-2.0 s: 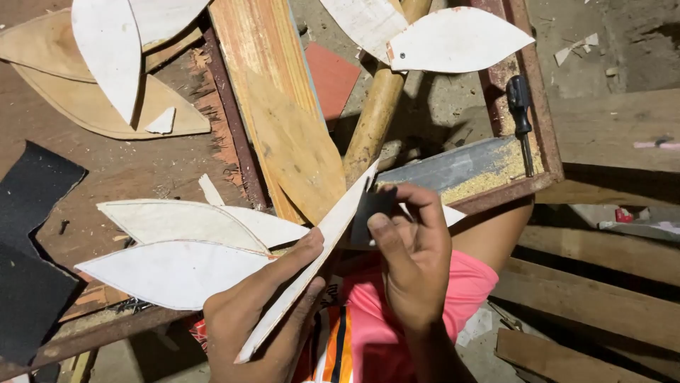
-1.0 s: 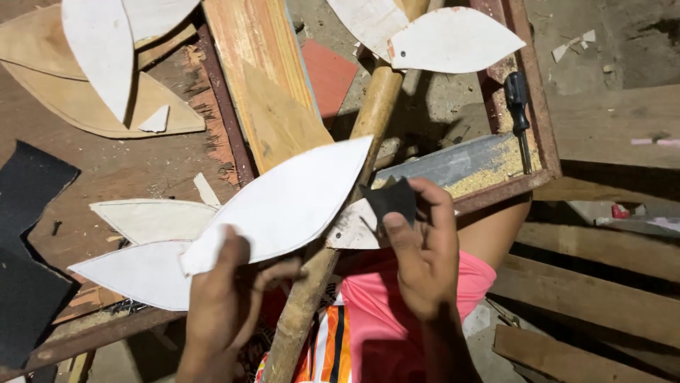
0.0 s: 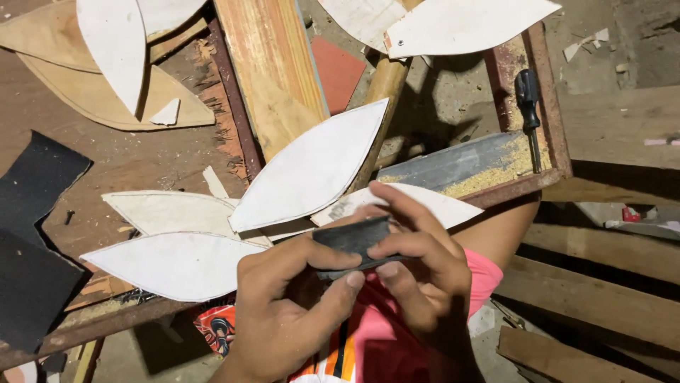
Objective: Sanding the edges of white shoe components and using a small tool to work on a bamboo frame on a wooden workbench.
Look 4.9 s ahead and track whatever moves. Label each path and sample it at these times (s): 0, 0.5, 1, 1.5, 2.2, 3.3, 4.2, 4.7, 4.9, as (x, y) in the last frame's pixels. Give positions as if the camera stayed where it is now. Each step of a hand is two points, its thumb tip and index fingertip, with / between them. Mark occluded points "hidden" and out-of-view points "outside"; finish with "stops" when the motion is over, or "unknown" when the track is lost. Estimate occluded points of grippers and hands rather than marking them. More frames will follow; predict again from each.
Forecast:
white leaf-shaped cutout: (310, 170) (310, 170) (310, 170) (310, 170) (310, 170) (310, 170) (291, 160) (330, 218) (332, 210)
small folded black sandpaper: (356, 244) (357, 234) (356, 232) (358, 227) (367, 254) (372, 217) (394, 209) (422, 173) (393, 154)
left hand: (359, 273)/(354, 267) (354, 240)/(351, 223) (353, 240)/(356, 219) (343, 227)/(341, 212) (360, 252)/(343, 252) (358, 239)/(375, 235) (269, 218)/(238, 190) (295, 271)/(317, 239) (286, 278)/(319, 234)
right hand: (388, 263)/(373, 255) (378, 244)/(387, 225) (389, 242)/(397, 233) (379, 225)/(374, 221) (387, 268)/(392, 283) (395, 220)/(398, 249) (401, 215)/(406, 193) (418, 183)/(422, 158) (396, 180)/(399, 143)

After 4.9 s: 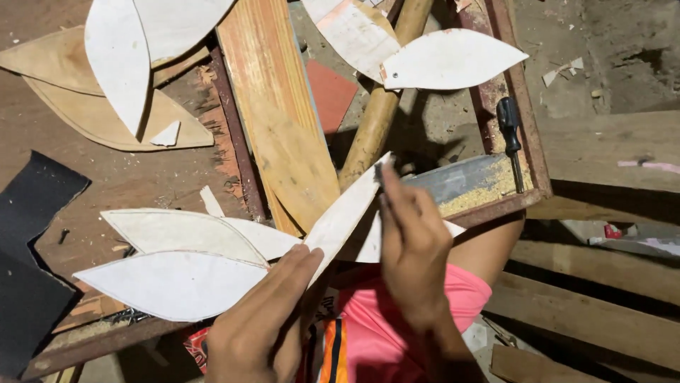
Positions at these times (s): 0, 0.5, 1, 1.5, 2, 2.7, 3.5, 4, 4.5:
white leaf-shaped cutout: (329, 234) (335, 238) (350, 239) (359, 248) (353, 253) (354, 251) (351, 250) (336, 251) (327, 268)
small folded black sandpaper: (385, 179) (356, 230) (338, 267) (385, 215) (377, 241) (370, 318) (371, 242) (341, 242) (354, 240)
left hand: (285, 299)/(317, 256) (295, 292)/(321, 256) (326, 283)/(332, 260) (320, 304)/(350, 267) (339, 314)/(351, 270) (340, 304)/(307, 242) (307, 303)/(332, 270) (289, 355)/(294, 299) (274, 351)/(288, 312)
right hand: (388, 203)/(390, 169) (358, 244)/(344, 222) (339, 249)/(366, 276) (401, 236)/(393, 196) (396, 261)/(388, 226) (365, 288)/(410, 260) (401, 266)/(389, 267) (351, 251)/(337, 218) (370, 240)/(360, 221)

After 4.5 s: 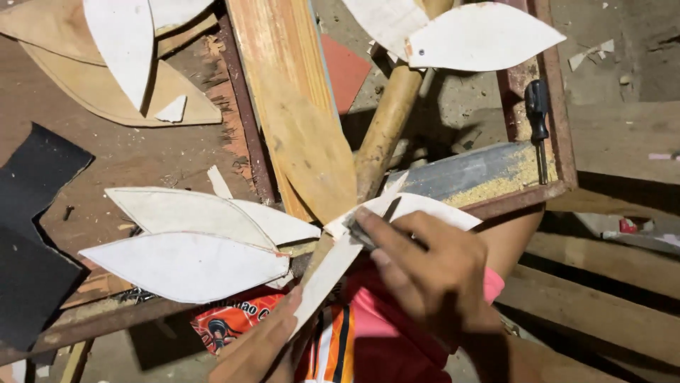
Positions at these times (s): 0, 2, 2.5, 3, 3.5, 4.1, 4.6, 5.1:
white leaf-shaped cutout: (340, 259) (341, 260) (318, 261) (322, 261) (321, 259) (321, 261) (305, 276) (320, 251)
small folded black sandpaper: (372, 232) (403, 203) (444, 165) (440, 172) (435, 174) (429, 174) (405, 191) (415, 186)
left hand: (282, 340)/(298, 302) (272, 352)/(291, 301) (277, 298)/(262, 278) (273, 301)/(263, 280) (273, 305)/(260, 290) (280, 332)/(273, 289) (279, 336)/(267, 283) (274, 339)/(288, 288)
right hand: (390, 232)/(379, 212) (405, 224)/(401, 190) (455, 173)/(449, 140) (458, 175)/(435, 160) (451, 177)/(428, 164) (440, 179)/(415, 164) (400, 195)/(395, 175) (410, 195)/(413, 161)

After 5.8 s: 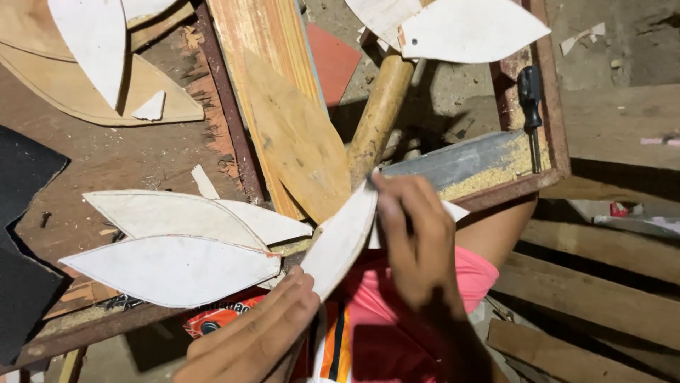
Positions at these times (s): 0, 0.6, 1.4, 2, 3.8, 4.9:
white leaf-shaped cutout: (329, 255) (354, 254) (377, 255) (358, 258) (337, 283) (338, 271)
small folded black sandpaper: (380, 189) (386, 215) (421, 219) (434, 232) (398, 227) (395, 241)
left hand: (294, 340)/(321, 297) (291, 324)/(349, 277) (352, 311)/(374, 289) (331, 306)/(350, 293) (311, 320)/(326, 293) (297, 325)/(324, 301)
right hand: (391, 203)/(372, 185) (402, 238)/(381, 211) (429, 244)/(412, 222) (448, 284)/(435, 233) (410, 254)/(398, 208) (428, 258)/(391, 220)

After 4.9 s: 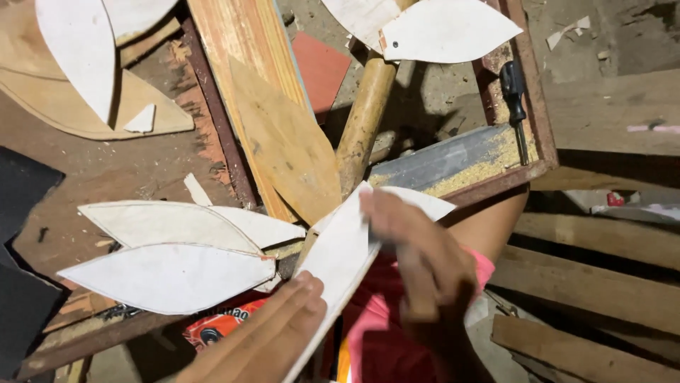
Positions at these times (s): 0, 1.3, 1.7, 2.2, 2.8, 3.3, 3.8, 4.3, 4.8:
white leaf-shaped cutout: (331, 271) (319, 271) (317, 272) (322, 274) (322, 273) (329, 272) stops
small folded black sandpaper: (377, 234) (411, 193) (386, 195) (383, 194) (382, 186) (386, 191) (386, 196) (386, 204) (391, 223)
left hand: (294, 325)/(319, 301) outside/(283, 331) (273, 336)/(279, 303) (274, 366)/(286, 330) (279, 361)/(288, 321) (293, 352)/(299, 327) (292, 359)/(301, 328) (296, 355)/(303, 325) (301, 345)/(305, 324)
right hand: (408, 248)/(374, 215) (427, 184)/(406, 170) (382, 196)/(378, 175) (378, 193)/(374, 188) (376, 187)/(377, 201) (377, 192)/(377, 203) (381, 198)/(379, 207) (382, 209)/(391, 223) (381, 217)/(387, 232)

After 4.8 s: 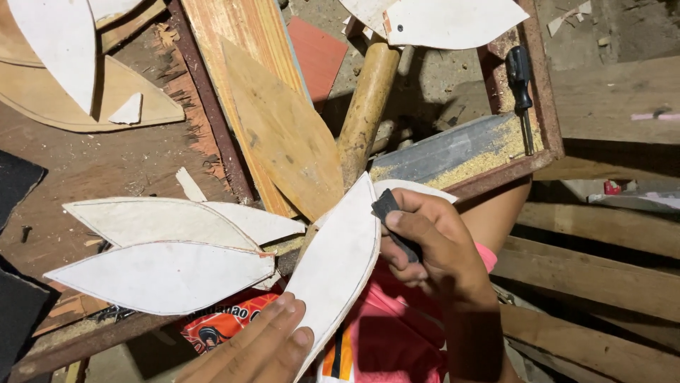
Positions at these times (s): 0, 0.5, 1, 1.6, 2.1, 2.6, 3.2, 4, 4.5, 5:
white leaf-shaped cutout: (331, 271) (335, 265) (337, 264) (341, 265) (339, 263) (337, 264) (349, 266) (377, 271) (375, 275) (370, 263)
small folded black sandpaper: (394, 221) (400, 220) (405, 216) (399, 237) (395, 187) (394, 204) (424, 241) (435, 235) (429, 236) (421, 238)
left hand: (300, 353)/(304, 332) (304, 378)/(331, 316) (302, 371)/(343, 306) (315, 315)/(341, 277) (301, 333)/(339, 282) (315, 347)/(340, 278) (334, 346)/(355, 284) (350, 330)/(376, 287) (345, 331)/(377, 282) (329, 337)/(362, 279)
right hand: (384, 215)/(390, 231) (387, 208)/(390, 230) (396, 221)/(389, 208) (407, 271)/(406, 238) (412, 215)/(398, 170) (423, 227)/(395, 191) (431, 253)/(404, 211) (425, 271)/(471, 286) (419, 258)/(422, 253) (436, 257)/(418, 245)

